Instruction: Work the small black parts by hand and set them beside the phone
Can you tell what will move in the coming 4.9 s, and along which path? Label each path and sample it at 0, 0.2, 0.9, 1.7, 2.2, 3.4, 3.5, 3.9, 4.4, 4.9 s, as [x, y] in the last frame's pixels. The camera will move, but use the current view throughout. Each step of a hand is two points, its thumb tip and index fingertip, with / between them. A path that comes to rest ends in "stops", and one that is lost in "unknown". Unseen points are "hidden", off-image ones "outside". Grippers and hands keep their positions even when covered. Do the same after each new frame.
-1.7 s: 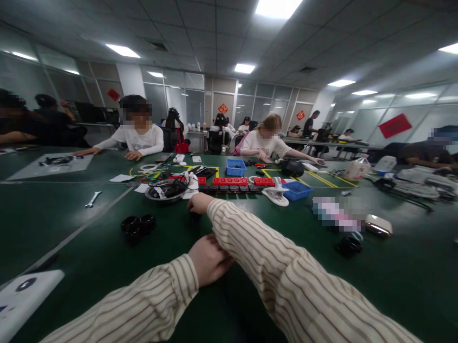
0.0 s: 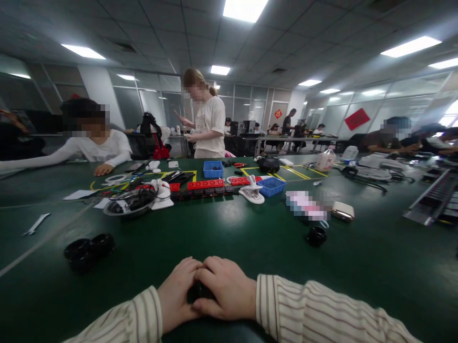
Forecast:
small round black part: [196, 292] [199, 293] [196, 294] [205, 295] [192, 297] [188, 299] [188, 301] [202, 301] [189, 306] [204, 302]
left hand: [207, 308]/[211, 279] [206, 309]/[209, 284] [209, 310]/[208, 287] [208, 315]/[211, 278] [205, 326]/[213, 297] [205, 330]/[213, 292] [206, 333]/[216, 283] [209, 324]/[214, 286] [204, 340]/[216, 286] [213, 327]/[213, 285]
right hand: [193, 311]/[199, 282] [195, 308]/[197, 283] [197, 310]/[195, 294] [193, 323]/[200, 284] [197, 337]/[196, 329] [203, 341]/[192, 330] [199, 339]/[189, 321] [195, 316]/[195, 293] [195, 341]/[187, 333] [191, 328]/[196, 292]

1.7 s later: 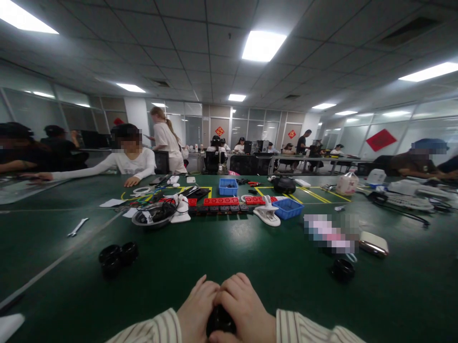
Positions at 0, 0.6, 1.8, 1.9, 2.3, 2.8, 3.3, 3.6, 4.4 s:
small round black part: [220, 322] [208, 321] [206, 322] [206, 324] [219, 327] [206, 330] [221, 329] [208, 330] [220, 333]
left hand: outside/[225, 304] outside/[229, 326] outside/[228, 319] outside/[232, 309] outside/[229, 313] outside/[232, 313] outside/[228, 312] outside/[227, 330] outside/[229, 316]
right hand: outside/[216, 308] outside outside outside [215, 341]/[212, 316] outside outside/[213, 315] outside outside/[215, 320]

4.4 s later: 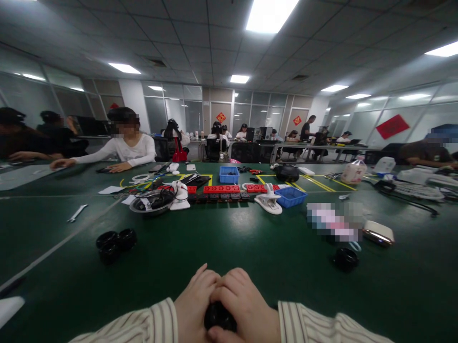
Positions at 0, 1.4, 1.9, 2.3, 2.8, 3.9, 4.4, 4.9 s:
small round black part: [218, 317] [206, 316] [219, 317] [206, 313] [221, 319] stops
left hand: [223, 342]/[227, 300] outside/[232, 307] outside/[228, 297] outside/[227, 310] outside/[231, 294] outside/[230, 305] outside/[232, 289] [223, 337]/[229, 303]
right hand: [207, 336]/[212, 306] outside/[208, 341] [205, 341]/[215, 304] outside/[207, 339] outside/[212, 302] [209, 342]/[214, 308] outside/[204, 332] [212, 341]/[211, 308]

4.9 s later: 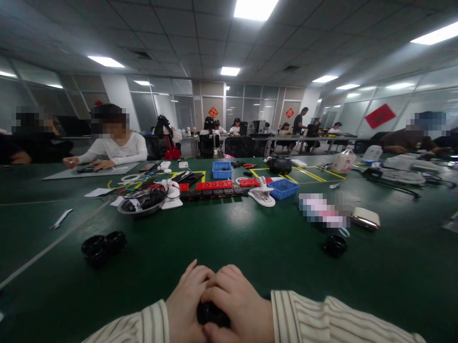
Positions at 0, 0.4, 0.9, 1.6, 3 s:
small round black part: [212, 314] [212, 315] [213, 315] [212, 313] [201, 311]
left hand: [217, 331]/[222, 297] outside/[229, 283] [216, 330]/[222, 295] [221, 337]/[223, 293] [217, 336]/[227, 306]
right hand: [205, 336]/[203, 305] outside/[194, 321] [204, 336]/[202, 305] [200, 342]/[204, 300] outside/[203, 334]

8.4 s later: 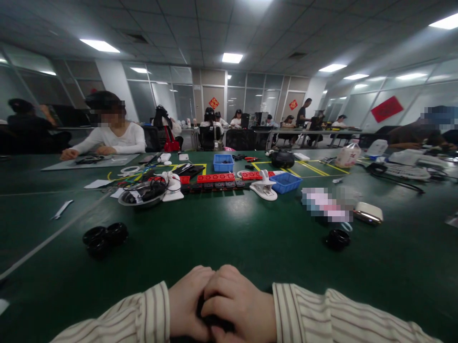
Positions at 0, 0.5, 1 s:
small round black part: [203, 309] [210, 302] [211, 303]
right hand: [211, 335]/[203, 316] [214, 306]/[202, 295] [214, 308]/[204, 294]

